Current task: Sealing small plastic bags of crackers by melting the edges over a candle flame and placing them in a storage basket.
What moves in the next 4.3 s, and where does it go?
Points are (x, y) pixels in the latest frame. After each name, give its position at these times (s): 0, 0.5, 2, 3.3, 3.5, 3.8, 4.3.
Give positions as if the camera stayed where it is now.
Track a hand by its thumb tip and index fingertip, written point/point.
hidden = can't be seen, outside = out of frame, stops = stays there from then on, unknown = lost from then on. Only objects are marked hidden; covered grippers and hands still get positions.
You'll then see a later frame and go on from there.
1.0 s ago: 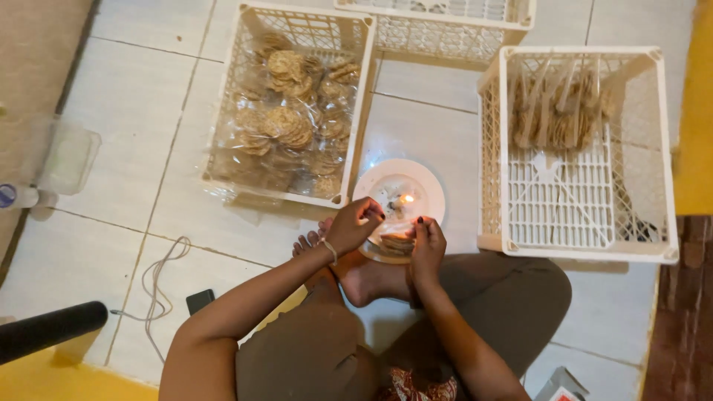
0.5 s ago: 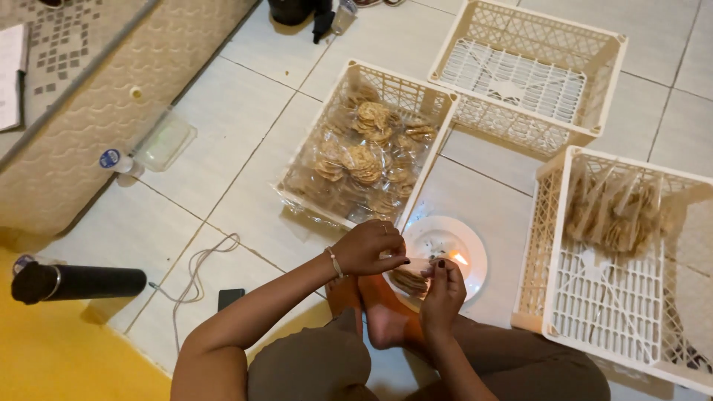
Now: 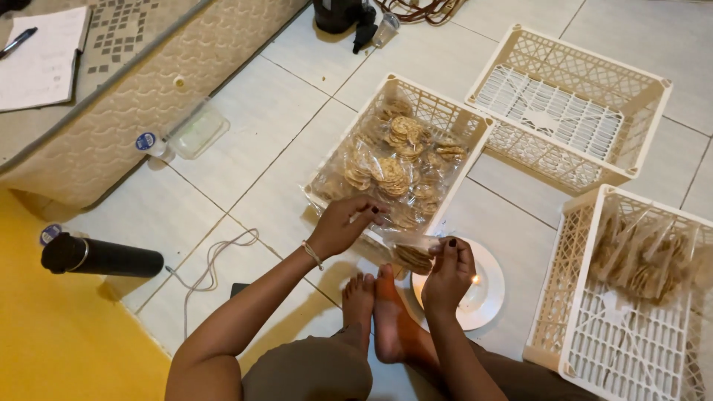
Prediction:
small clear plastic bag of crackers: (412, 253) (393, 240) (432, 264) (419, 270) stops
left hand: (377, 212)/(385, 206) (386, 238)/(385, 192) (416, 258)/(423, 186) (414, 259)/(425, 203) (410, 257)/(424, 241) (411, 259)/(427, 237) (404, 250)/(418, 240)
right hand: (453, 243)/(442, 243) (425, 223)/(413, 227) (478, 249)/(465, 249) (461, 252)/(450, 252) stops

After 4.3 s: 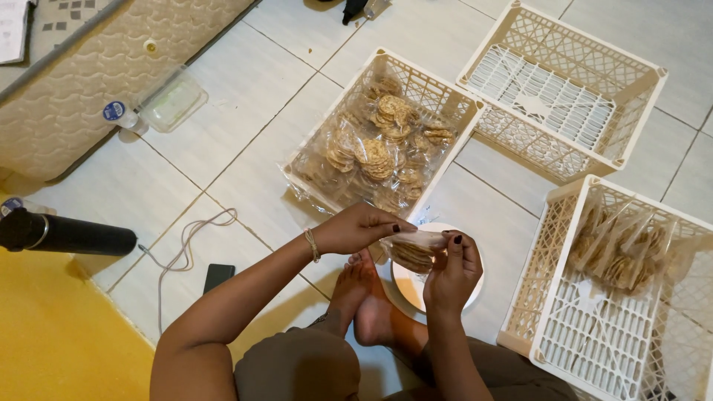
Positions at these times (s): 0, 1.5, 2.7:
small clear plastic bag of crackers: (413, 252) (419, 267) (447, 321)
left hand: (396, 233)/(410, 223) (416, 249)/(423, 240) (434, 293)/(432, 294)
right hand: (457, 238)/(446, 238) (467, 252)/(455, 251) (492, 314)/(482, 307)

